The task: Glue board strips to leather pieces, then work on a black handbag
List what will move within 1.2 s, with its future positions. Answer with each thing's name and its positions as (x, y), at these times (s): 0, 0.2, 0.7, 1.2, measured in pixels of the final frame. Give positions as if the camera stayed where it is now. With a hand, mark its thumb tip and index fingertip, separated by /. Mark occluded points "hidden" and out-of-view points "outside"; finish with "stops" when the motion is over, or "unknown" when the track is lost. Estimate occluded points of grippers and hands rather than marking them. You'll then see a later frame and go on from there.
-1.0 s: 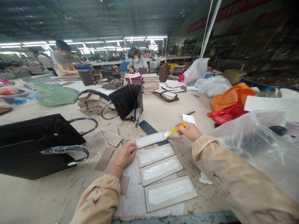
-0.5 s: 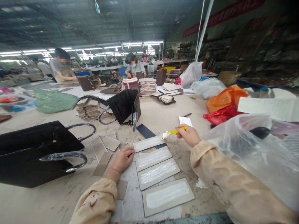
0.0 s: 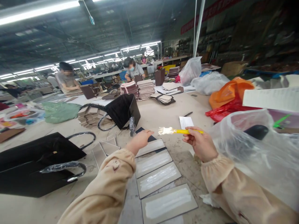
left hand: (146, 139)/(153, 134) (145, 137)/(152, 135) (144, 135)/(146, 133) (146, 127)/(146, 127)

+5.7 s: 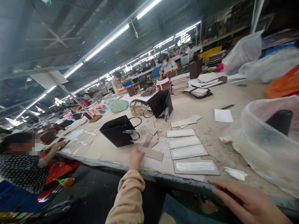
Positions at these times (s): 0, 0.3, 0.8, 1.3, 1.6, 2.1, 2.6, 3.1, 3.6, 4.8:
tan board strip: (151, 154) (152, 153) (155, 154) (152, 155) (153, 156) (153, 154) (169, 155) (201, 158) (194, 163) (193, 165)
left hand: (143, 152)/(139, 148) (143, 152)/(140, 151) (150, 157)/(150, 149) (145, 155)/(146, 154) (149, 161)/(149, 154) (148, 158)/(147, 152) (163, 163)/(162, 153) (165, 161)/(166, 159) (172, 170)/(175, 170) (173, 171)/(177, 169)
right hand: (220, 199)/(214, 185) (199, 165)/(196, 165) (200, 160)/(198, 160) (201, 160)/(199, 160) (202, 161)/(199, 161) (206, 157)/(203, 157) (203, 157)/(197, 154) (219, 158)/(219, 160) (209, 161)/(212, 164) (208, 163)/(210, 165)

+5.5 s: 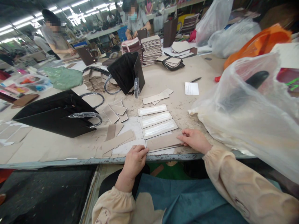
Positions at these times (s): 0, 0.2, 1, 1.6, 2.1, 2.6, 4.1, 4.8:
right hand: (178, 137)/(180, 139) (179, 136)/(181, 140) (183, 137)/(181, 131) (183, 137)/(180, 133) (183, 137)/(180, 133) (183, 137)/(181, 133) (182, 137)/(182, 134) (182, 137)/(183, 136)

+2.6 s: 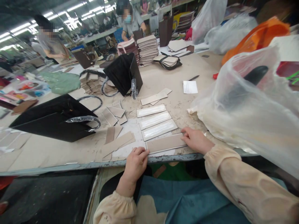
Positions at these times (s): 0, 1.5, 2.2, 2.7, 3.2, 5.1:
left hand: (145, 155)/(149, 152) (147, 155)/(151, 153) (148, 155)/(150, 153) (148, 155)/(150, 153) (148, 154)/(151, 154) (147, 138)/(151, 136)

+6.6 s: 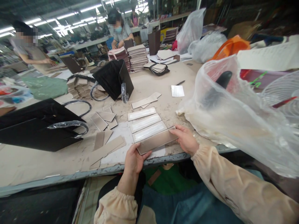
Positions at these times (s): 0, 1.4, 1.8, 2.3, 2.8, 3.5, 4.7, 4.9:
tan board strip: (157, 141) (158, 140) (159, 139) (159, 139) (157, 138) (158, 141) (163, 146) (163, 147)
wide dark leather piece with glued beige back: (157, 142) (158, 142) (159, 140) (159, 140) (157, 139) (158, 142) (164, 147) (163, 148)
left hand: (141, 144)/(140, 143) (140, 144)/(141, 142) (144, 146)/(143, 139) (147, 150)/(139, 134) (145, 146)/(140, 135) (145, 143)/(144, 139) (147, 149)/(146, 142) (147, 148)/(146, 141)
right hand: (170, 131)/(170, 130) (171, 131)/(171, 130) (171, 130)/(171, 129) (171, 130)/(171, 129) (173, 129)/(171, 127) (174, 129)/(171, 130) (155, 167)/(157, 146) (162, 168)/(166, 147)

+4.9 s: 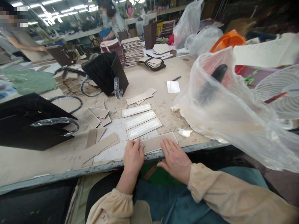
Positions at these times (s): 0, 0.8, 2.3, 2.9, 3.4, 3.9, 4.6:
tan board strip: (157, 144) (156, 144) (157, 143) (158, 143) (160, 142) (158, 147) (130, 140)
wide dark leather piece with glued beige back: (157, 144) (156, 144) (157, 144) (158, 143) (159, 143) (157, 148) (130, 141)
left hand: (141, 145)/(140, 138) (156, 160)/(149, 143) (153, 160)/(146, 145) (146, 149)/(147, 147) (153, 154)/(147, 142) (148, 152)/(147, 152) (123, 146)/(122, 150)
right hand: (156, 164)/(161, 143) (161, 161)/(164, 143) (162, 155)/(166, 137) (163, 155)/(168, 137) (169, 140)/(171, 129) (172, 133)/(171, 134) (164, 128)/(159, 130)

